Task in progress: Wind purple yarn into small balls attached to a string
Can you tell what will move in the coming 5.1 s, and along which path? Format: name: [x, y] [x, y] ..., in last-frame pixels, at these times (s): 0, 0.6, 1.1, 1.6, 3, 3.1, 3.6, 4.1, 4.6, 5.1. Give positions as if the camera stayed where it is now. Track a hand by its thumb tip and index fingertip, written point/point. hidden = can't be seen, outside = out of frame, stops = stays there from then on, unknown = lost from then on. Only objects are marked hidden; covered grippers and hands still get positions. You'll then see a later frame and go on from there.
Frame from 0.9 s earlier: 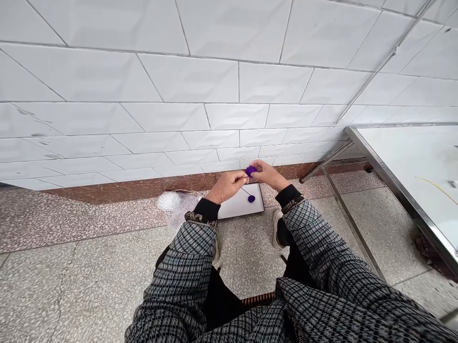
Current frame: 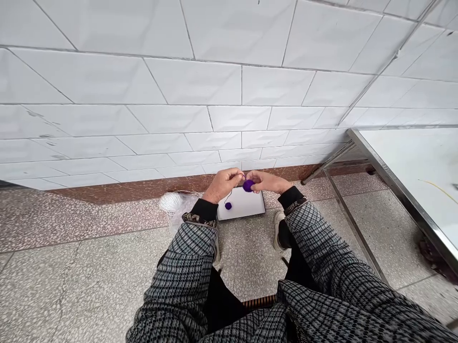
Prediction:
larger purple yarn ball: [248, 186] [260, 161] [248, 187] [260, 163] [266, 158] [266, 156] [249, 187] [265, 157] [249, 186] [259, 162]
smaller purple yarn ball: [228, 206] [222, 211] [223, 212] [225, 215] [246, 210] [246, 212] [246, 212] [235, 211] [235, 210] [222, 206]
left hand: [244, 176]/[244, 181] [253, 187]/[253, 192] [243, 175]/[243, 180] [254, 190]/[252, 195] [249, 184]/[248, 189] [252, 187]/[250, 192] [246, 180]/[245, 185] [251, 188]/[251, 193] [242, 174]/[242, 179] [251, 187]/[250, 192]
right hand: [250, 190]/[248, 181] [258, 161]/[266, 159] [250, 191]/[248, 182] [258, 165]/[262, 159] [267, 161]/[266, 156] [268, 156]/[269, 153] [251, 191]/[248, 183] [265, 157]/[269, 155] [251, 190]/[249, 182] [258, 163]/[263, 160]

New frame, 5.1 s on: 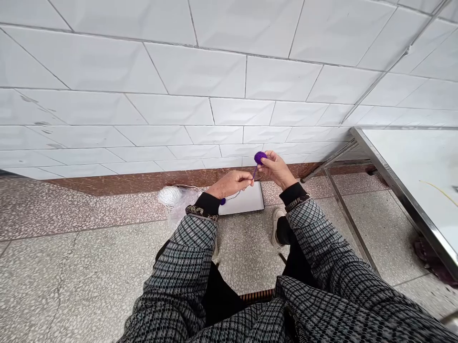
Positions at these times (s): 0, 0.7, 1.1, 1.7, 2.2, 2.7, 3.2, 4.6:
larger purple yarn ball: [260, 158] [252, 174] [257, 163] [254, 175] [261, 161] [253, 175] [265, 156] [255, 170]
smaller purple yarn ball: [223, 201] [220, 199] [221, 199] [221, 197] hidden hidden hidden [242, 186]
left hand: [251, 183]/[251, 188] [244, 171]/[243, 177] [251, 181]/[250, 186] [247, 172]/[246, 175] [251, 185]/[252, 189] [243, 171]/[242, 176] [252, 184]/[251, 189] [243, 172]/[243, 177]
right hand: [259, 159]/[265, 156] [255, 176]/[251, 169] [255, 165]/[260, 160] [258, 177]/[254, 169] [260, 160]/[264, 157] [256, 177]/[252, 169] [263, 154]/[268, 155] [259, 173]/[254, 163]

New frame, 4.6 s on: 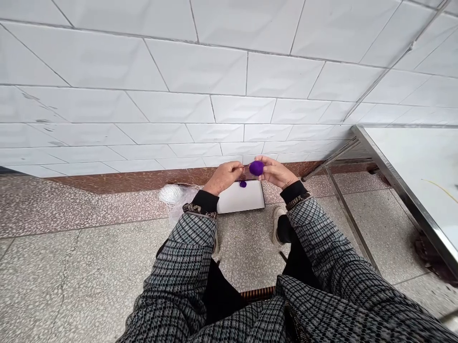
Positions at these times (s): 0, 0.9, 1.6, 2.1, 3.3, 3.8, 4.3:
larger purple yarn ball: [256, 168] [249, 176] [254, 169] [264, 152] [255, 169] [259, 156] [246, 181]
smaller purple yarn ball: [243, 184] [244, 184] [251, 185] [257, 193] [251, 186] [256, 185] hidden
left hand: [244, 170]/[243, 175] [244, 169]/[245, 172] [249, 175]/[250, 179] [248, 176]/[248, 181] [250, 179]/[250, 185] [249, 180]/[250, 185] [243, 176]/[244, 179]
right hand: [260, 171]/[255, 161] [251, 178]/[247, 172] [252, 172]/[256, 165] [263, 154]/[265, 151] [254, 172]/[256, 165] [261, 157]/[260, 152] [246, 185]/[243, 179]

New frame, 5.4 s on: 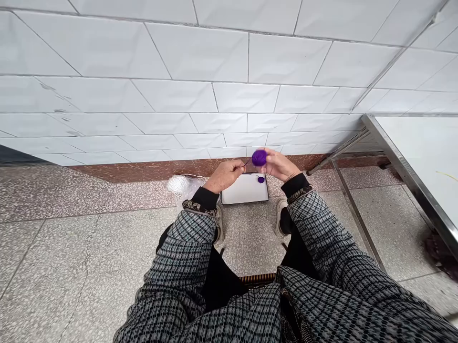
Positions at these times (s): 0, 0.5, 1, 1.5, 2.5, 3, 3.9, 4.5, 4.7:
larger purple yarn ball: [259, 158] [253, 176] [261, 152] [250, 177] [251, 174] [259, 158] [261, 152] [251, 178] [261, 152]
smaller purple yarn ball: [260, 179] [254, 185] [254, 187] [255, 187] [253, 187] [257, 188] [256, 197] [260, 193] [258, 194]
left hand: [245, 169]/[242, 176] [249, 172]/[249, 177] [255, 181]/[253, 186] [246, 170]/[247, 174] [246, 168]/[248, 172] [245, 164]/[248, 167] [248, 171]/[249, 175] [243, 167]/[244, 171] [248, 173]/[248, 178]
right hand: [261, 161]/[257, 155] [256, 179]/[253, 171] [261, 150]/[262, 151] [252, 180]/[248, 174] [252, 176]/[249, 171] [261, 158]/[258, 153] [262, 154]/[261, 148] [254, 183]/[249, 174] [263, 154]/[260, 149]

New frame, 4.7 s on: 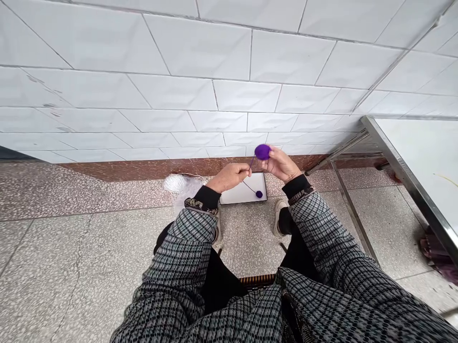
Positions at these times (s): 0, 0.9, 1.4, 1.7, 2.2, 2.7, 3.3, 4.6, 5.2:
larger purple yarn ball: [263, 152] [244, 165] [249, 185] [246, 178] [259, 144] [256, 148] [261, 150] [252, 160] [255, 153]
left hand: [249, 173]/[249, 178] [248, 170]/[248, 173] [246, 178]/[247, 179] [239, 168]/[240, 170] [233, 145]/[234, 149] [235, 148]/[236, 152] [225, 156]/[228, 162] [246, 162]/[249, 155] [242, 161]/[243, 167]
right hand: [265, 154]/[261, 149] [260, 156]/[261, 151] [252, 180]/[245, 178] [249, 174]/[242, 169] [250, 148]/[256, 140] [253, 149]/[255, 141] [254, 154]/[257, 144] [248, 155]/[249, 157] [257, 151]/[255, 149]

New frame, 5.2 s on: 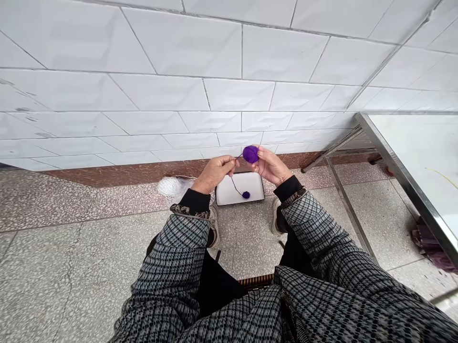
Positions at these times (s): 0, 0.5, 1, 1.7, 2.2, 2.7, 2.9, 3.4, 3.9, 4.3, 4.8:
larger purple yarn ball: [250, 154] [246, 173] [257, 147] [253, 156] [246, 166] [257, 142] [251, 160] [261, 145] [251, 178] [266, 141] [252, 165]
smaller purple yarn ball: [246, 195] [246, 195] [244, 199] [252, 197] [260, 197] [254, 187] [252, 188] [262, 195] stops
left hand: [237, 163]/[239, 169] [240, 168]/[239, 174] [248, 175]/[247, 181] [241, 169]/[240, 175] [240, 167]/[240, 173] [249, 174]/[250, 180] [248, 170]/[249, 175] [245, 169]/[246, 175] [244, 167]/[244, 171] [247, 174]/[247, 180] [241, 167]/[242, 173]
right hand: [252, 152]/[250, 150] [247, 174]/[247, 168] [255, 148]/[255, 145] [255, 156]/[251, 150] [246, 170]/[245, 162] [254, 144]/[257, 140] [249, 164]/[248, 157] [261, 148]/[258, 142] [253, 181]/[249, 172] [266, 141]/[265, 139] [255, 167]/[250, 158]

